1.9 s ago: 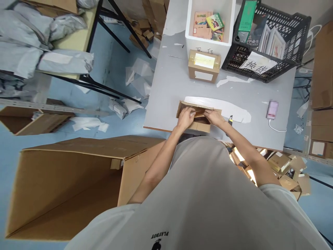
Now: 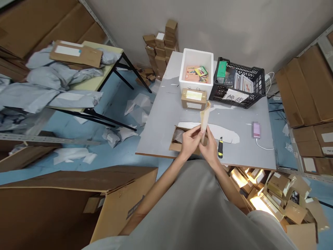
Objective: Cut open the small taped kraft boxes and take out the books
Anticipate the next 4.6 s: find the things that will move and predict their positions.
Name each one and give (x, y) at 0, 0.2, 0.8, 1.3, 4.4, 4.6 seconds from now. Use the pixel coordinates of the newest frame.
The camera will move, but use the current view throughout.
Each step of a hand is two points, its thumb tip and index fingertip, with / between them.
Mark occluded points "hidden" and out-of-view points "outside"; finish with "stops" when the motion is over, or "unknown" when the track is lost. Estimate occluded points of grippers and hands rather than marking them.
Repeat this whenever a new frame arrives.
yellow book: (205, 122) (208, 124) (208, 125) (211, 129) (189, 137) (187, 134)
right hand: (198, 138)/(203, 127) (211, 133)/(208, 131) (214, 133)/(214, 127) (217, 134)/(213, 132) (185, 154)/(181, 155) (193, 148)/(190, 148)

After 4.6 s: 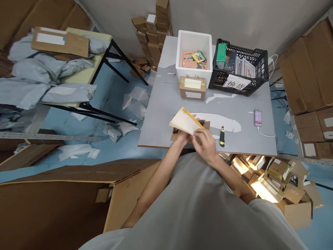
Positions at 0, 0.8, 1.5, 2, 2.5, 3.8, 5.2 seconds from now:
opened small kraft box: (189, 131) (189, 131) (189, 131) (189, 131) (189, 131) (189, 126) (291, 248)
yellow book: (187, 123) (202, 126) (200, 119) (202, 116) (203, 130) (189, 56) (189, 56)
right hand: (194, 136)/(191, 136) (213, 124)/(211, 123) (210, 121)/(209, 125) (204, 117)/(199, 121) unknown

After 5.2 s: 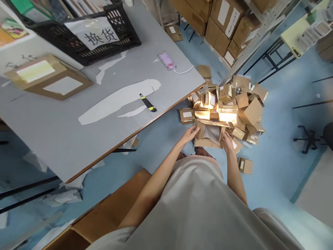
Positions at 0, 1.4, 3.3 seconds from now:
left hand: (200, 128)/(199, 128) (87, 217)/(88, 205) (115, 216)/(114, 221)

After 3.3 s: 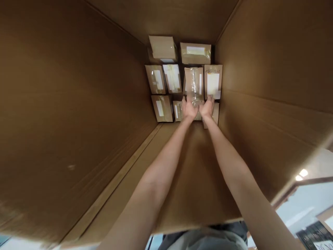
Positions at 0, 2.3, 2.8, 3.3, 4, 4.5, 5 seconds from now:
taped kraft box with shiny tape: (194, 84) (301, 221) (317, 229) stops
taped kraft box with label and handwriting: (213, 81) (213, 81) (213, 81) (213, 81) (212, 81) (208, 82) (225, 128)
left hand: (198, 105)/(190, 93) (299, 216)/(304, 214) (277, 213)/(282, 208) (200, 150)/(203, 143) (200, 106)/(199, 98) (194, 109)/(194, 103) (190, 141)/(189, 122)
right hand: (202, 99)/(204, 92) (301, 235)/(285, 216) (319, 244)/(312, 221) (206, 139)/(218, 127) (205, 96)/(222, 92) (201, 95)/(216, 85) (191, 166)/(235, 138)

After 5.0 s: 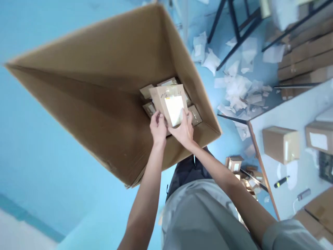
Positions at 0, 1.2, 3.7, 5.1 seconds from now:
taped kraft box with shiny tape: (281, 144) hidden (277, 133) hidden
taped kraft box with label and handwriting: (171, 104) (296, 159) (291, 157) (291, 157)
plain taped kraft box: hidden hidden (178, 109) (299, 165)
right hand: (167, 126)/(182, 108) (280, 162)/(291, 161) (177, 121)/(187, 108) (290, 165)/(297, 170)

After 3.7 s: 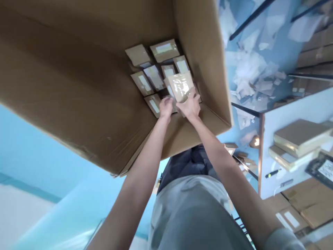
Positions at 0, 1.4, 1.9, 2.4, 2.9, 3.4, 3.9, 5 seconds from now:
taped kraft box with shiny tape: (302, 137) hidden (299, 138) (299, 138) (299, 138) (299, 138) (299, 138) (292, 134)
plain taped kraft box: (181, 87) (298, 165) (292, 170) (292, 170) (292, 170) (292, 170) (292, 170) hidden
taped kraft box with narrow label: (154, 105) (154, 105) (154, 105) (154, 105) (155, 105) (154, 106) (147, 107) (286, 116)
right hand: (178, 103)/(192, 87) (290, 164)/(294, 168) (257, 149)/(253, 140) (166, 126)/(167, 122) (165, 111)/(167, 110) (168, 112)/(170, 111) (160, 125)/(166, 119) unknown

